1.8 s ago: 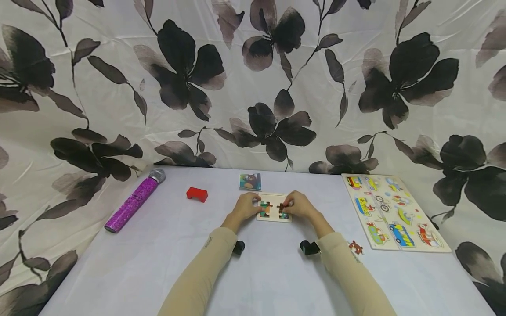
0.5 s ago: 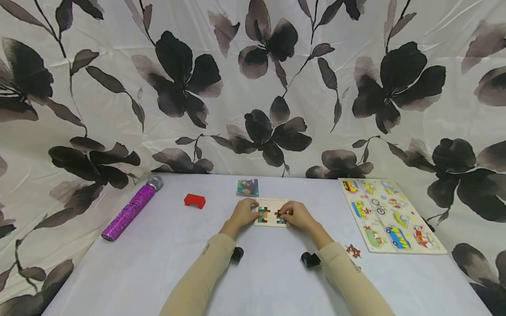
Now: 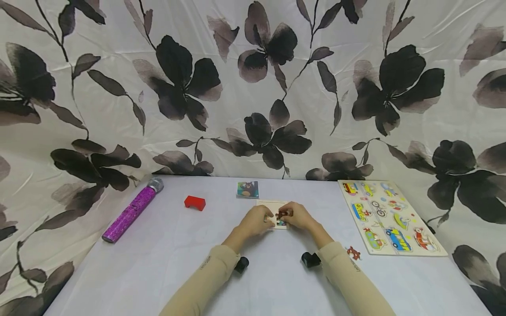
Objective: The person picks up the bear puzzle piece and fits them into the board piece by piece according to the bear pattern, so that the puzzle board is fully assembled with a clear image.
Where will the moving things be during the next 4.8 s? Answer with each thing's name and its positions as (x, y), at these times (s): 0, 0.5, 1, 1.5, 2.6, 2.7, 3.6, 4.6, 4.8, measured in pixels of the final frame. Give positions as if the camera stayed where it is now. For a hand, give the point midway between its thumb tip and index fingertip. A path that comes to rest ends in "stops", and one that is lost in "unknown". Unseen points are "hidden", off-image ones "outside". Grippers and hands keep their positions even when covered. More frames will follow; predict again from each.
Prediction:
left hand: (266, 220) (278, 239) (279, 238) stops

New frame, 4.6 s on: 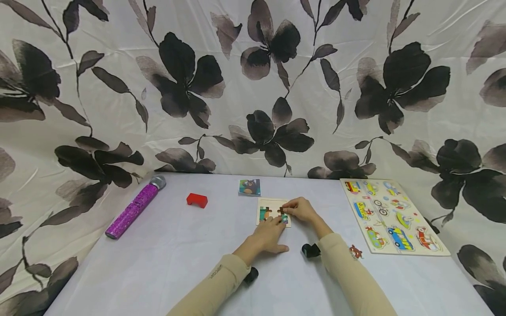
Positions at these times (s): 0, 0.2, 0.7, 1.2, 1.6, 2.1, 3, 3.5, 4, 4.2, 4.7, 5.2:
right hand: (276, 207) (277, 207) (276, 209) (275, 212) (275, 210) (274, 209) (274, 209) (275, 212) (281, 213) (295, 215) (295, 254) (311, 237)

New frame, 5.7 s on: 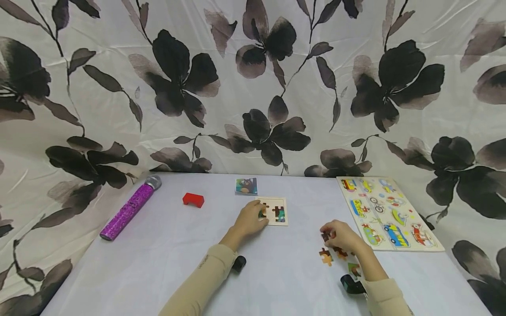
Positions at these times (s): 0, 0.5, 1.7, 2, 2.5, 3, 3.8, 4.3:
dark purple corner puzzle piece: (325, 236) (326, 236) (299, 189) (297, 187) (285, 195) (280, 201) stops
right hand: (314, 237) (316, 236) (293, 186) (290, 188) (278, 193) (273, 198) (272, 205) (302, 215)

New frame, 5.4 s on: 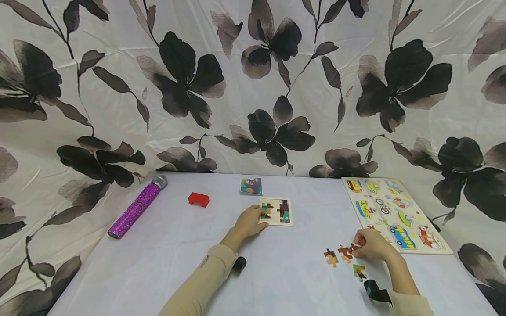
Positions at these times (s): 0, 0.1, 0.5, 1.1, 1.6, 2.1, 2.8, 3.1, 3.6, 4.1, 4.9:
reddish-brown puzzle piece: (355, 248) (349, 239) (325, 194) (303, 180) (280, 193) (275, 202) stops
right hand: (345, 246) (341, 238) (318, 192) (296, 179) (275, 190) (270, 198) (269, 200) (268, 202) (269, 203) (269, 203) (289, 212)

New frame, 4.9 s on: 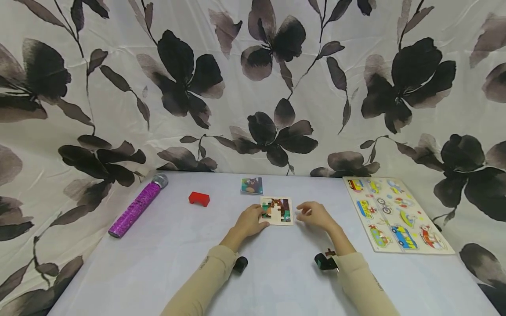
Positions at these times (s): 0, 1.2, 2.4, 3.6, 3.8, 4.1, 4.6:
brown and orange puzzle piece: hidden (342, 246) (290, 192) (273, 210) stops
right hand: (290, 212) (333, 240) (282, 191) (264, 209) stops

